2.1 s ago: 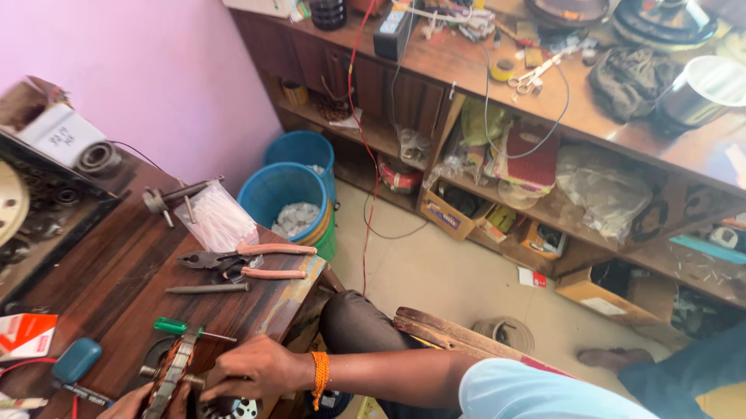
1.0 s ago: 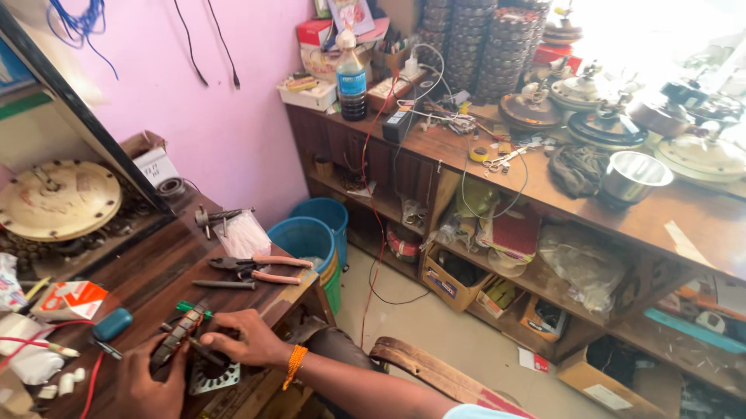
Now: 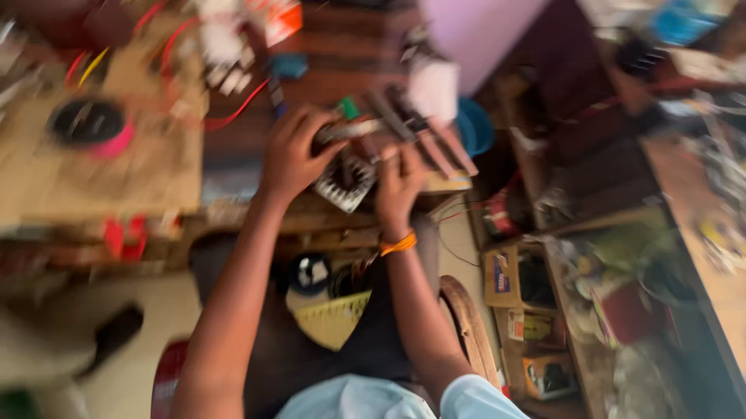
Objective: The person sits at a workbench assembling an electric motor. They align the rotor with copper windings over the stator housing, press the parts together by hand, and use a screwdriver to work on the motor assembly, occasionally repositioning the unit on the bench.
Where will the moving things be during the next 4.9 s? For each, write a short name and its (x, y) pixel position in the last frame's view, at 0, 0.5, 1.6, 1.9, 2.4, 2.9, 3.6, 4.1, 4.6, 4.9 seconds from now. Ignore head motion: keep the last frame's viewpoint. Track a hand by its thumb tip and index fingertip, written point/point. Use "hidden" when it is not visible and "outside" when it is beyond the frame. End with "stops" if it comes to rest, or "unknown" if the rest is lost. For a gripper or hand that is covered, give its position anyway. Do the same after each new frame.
copper-wound motor rotor with shaft: (347, 130) (417, 134) (376, 85) (362, 70) (349, 62) (341, 66) (339, 78) (340, 91) (330, 90) (332, 92)
left hand: (340, 144)/(329, 123) (418, 146)/(412, 119) (375, 99)/(374, 64) (359, 93)/(363, 52) (348, 87)/(350, 44) (339, 86)/(337, 48) (341, 95)/(334, 62) (341, 70)/(340, 62) (325, 77)/(330, 78) (327, 80)/(330, 84)
right hand: (390, 150)/(386, 163) (430, 147)/(435, 165) (396, 80)/(402, 78) (383, 64)/(388, 59) (364, 49)/(372, 48) (354, 50)/(361, 46) (341, 46)/(352, 42) (349, 42)/(358, 39) (342, 89)/(342, 79) (342, 126)/(339, 118)

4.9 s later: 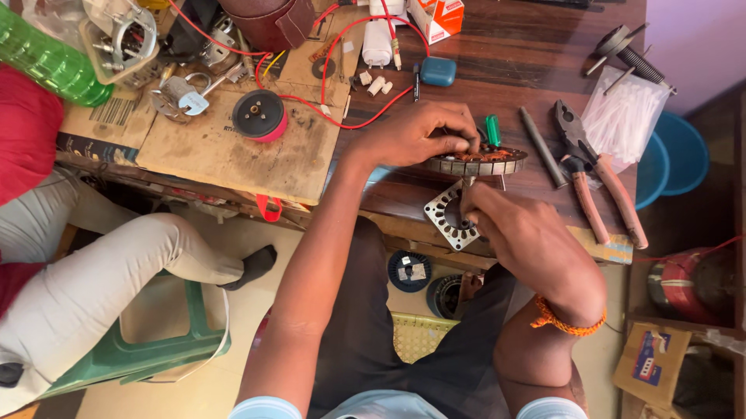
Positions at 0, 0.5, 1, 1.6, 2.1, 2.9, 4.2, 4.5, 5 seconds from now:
copper-wound motor rotor with shaft: (472, 163) (471, 177) (468, 188) (472, 192) (468, 191) (474, 188) (461, 207) (452, 221) (456, 219)
left hand: (469, 151)/(472, 151) (469, 198)/(473, 160) (467, 204)/(467, 171) (473, 202)/(467, 174) (468, 206)/(463, 176) (476, 170)/(477, 167) (453, 192)/(462, 182) (445, 245)/(447, 207) (462, 231)/(450, 204)
right hand: (470, 217)/(469, 207) (526, 228)/(523, 219) (510, 183)/(517, 181) (507, 166)/(517, 164) (488, 138)/(497, 140) (496, 149)/(509, 149) (451, 241)/(451, 238) (449, 234)/(456, 239) (497, 249)/(498, 240)

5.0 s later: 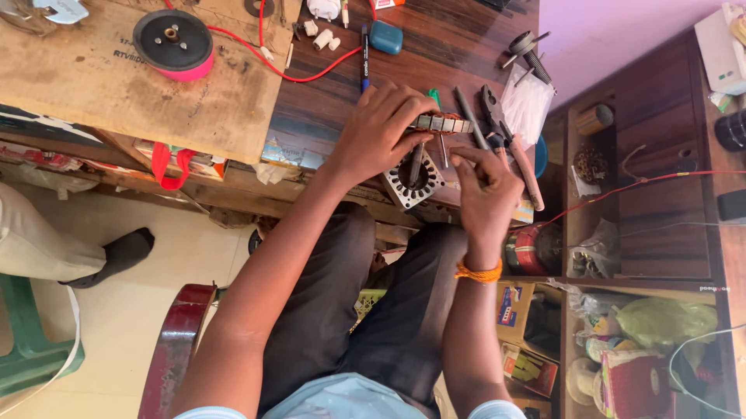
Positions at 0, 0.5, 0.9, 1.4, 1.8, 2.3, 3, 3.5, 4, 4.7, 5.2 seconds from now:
left hand: (433, 138)/(430, 106) (426, 138)/(428, 105) (434, 145)/(430, 108) (443, 102)/(458, 90) (445, 106)/(454, 102) (424, 114)/(432, 109) (429, 114)/(430, 111) (431, 152)/(428, 116) (426, 152)/(429, 115) (435, 108)/(439, 105) (423, 117)/(425, 114)
right hand: (456, 159)/(457, 150) (457, 112)/(468, 111) (445, 85)/(460, 84) (463, 76)/(483, 82) (452, 89)/(466, 95) (443, 141)/(456, 133) (430, 155)/(430, 147) (441, 187)/(438, 178) (478, 118)/(482, 121) (447, 88)/(460, 88) (426, 154)/(435, 149)

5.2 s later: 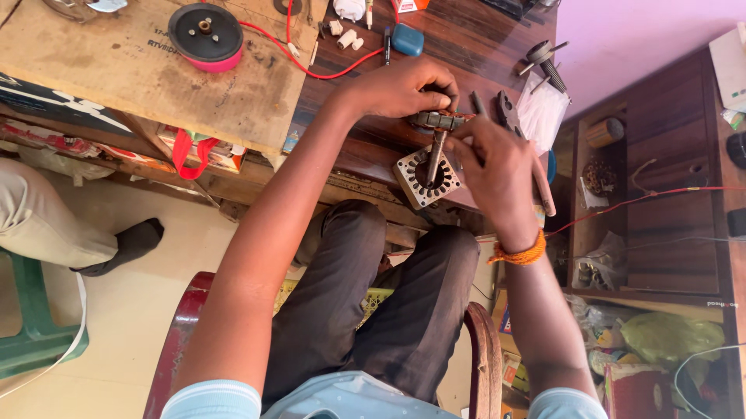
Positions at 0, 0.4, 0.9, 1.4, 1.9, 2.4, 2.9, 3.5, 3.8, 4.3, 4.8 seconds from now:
copper-wound motor rotor with shaft: (442, 121) (452, 125) (455, 127) (452, 127) (441, 123) (451, 125) (448, 125) (446, 124) (441, 123) (458, 124) (453, 126)
left hand: (447, 108)/(448, 106) (454, 145)/(456, 110) (450, 143)/(461, 106) (476, 106)/(464, 80) (442, 109)/(449, 103) (453, 146)/(451, 111) (448, 143)/(455, 108) (467, 96)/(474, 83) (445, 109)/(452, 103) (459, 129)/(445, 111) (449, 143)/(457, 107)
right hand: (449, 142)/(459, 137) (449, 180)/(452, 176) (492, 119)/(494, 117) (472, 84)/(476, 83) (453, 132)/(465, 126) (449, 164)/(452, 160) (488, 124)/(492, 122) (481, 75)/(491, 73) (457, 127)/(467, 116) (434, 161)/(435, 156) (501, 151)/(501, 143)

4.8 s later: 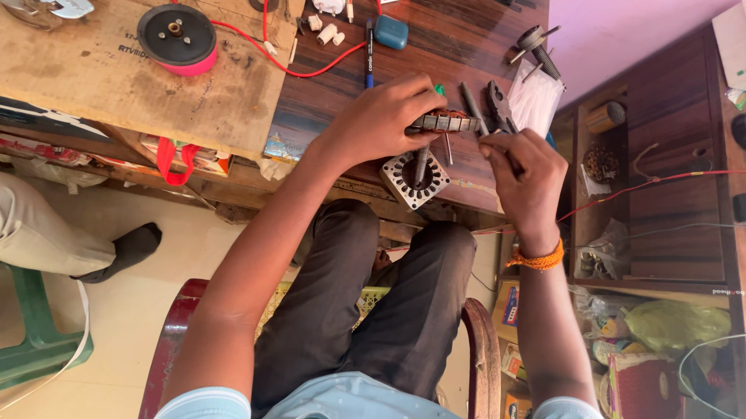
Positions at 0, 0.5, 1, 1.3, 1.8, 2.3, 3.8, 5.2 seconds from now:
left hand: (433, 140)/(439, 102) (432, 141)/(440, 103) (438, 139)/(435, 106) (436, 139)/(435, 105) (463, 117)/(436, 103) (434, 110)/(440, 100) (433, 144)/(446, 109) (437, 107)/(442, 95)
right hand: (488, 147)/(487, 139) (471, 107)/(473, 106) (468, 102)/(469, 99) (475, 106)/(476, 102) (466, 86)/(467, 82) (452, 117)/(463, 109) (471, 122)/(473, 117) (462, 105)/(472, 106)

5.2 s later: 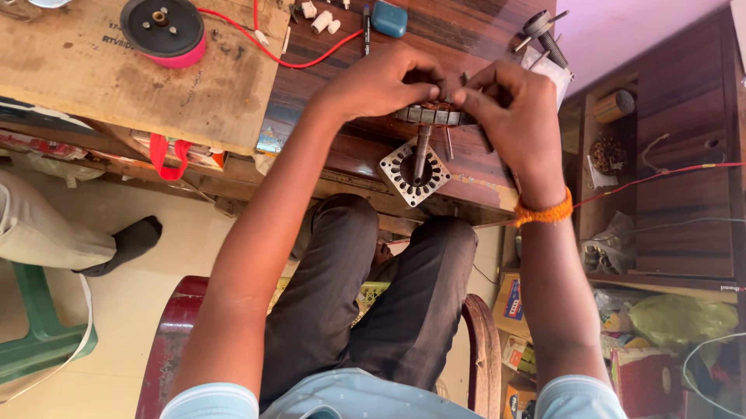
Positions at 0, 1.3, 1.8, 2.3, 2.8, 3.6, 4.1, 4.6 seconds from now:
copper-wound motor rotor with shaft: (430, 115) (435, 125) (423, 118) (427, 122) (433, 123) (418, 121) (416, 120) (432, 127)
left hand: (433, 96)/(438, 83) (429, 138)/(439, 106) (420, 134)/(425, 97) (423, 138)/(424, 104) (444, 112)/(428, 84) (424, 103)/(433, 100) (425, 107)/(433, 107) (427, 149)/(423, 112)
right hand: (459, 93)/(470, 95) (472, 151)/(472, 147) (455, 119)/(459, 122) (455, 111)/(455, 105) (451, 85)/(453, 80) (442, 116)/(451, 110) (433, 139)/(434, 133) (424, 171)/(427, 169)

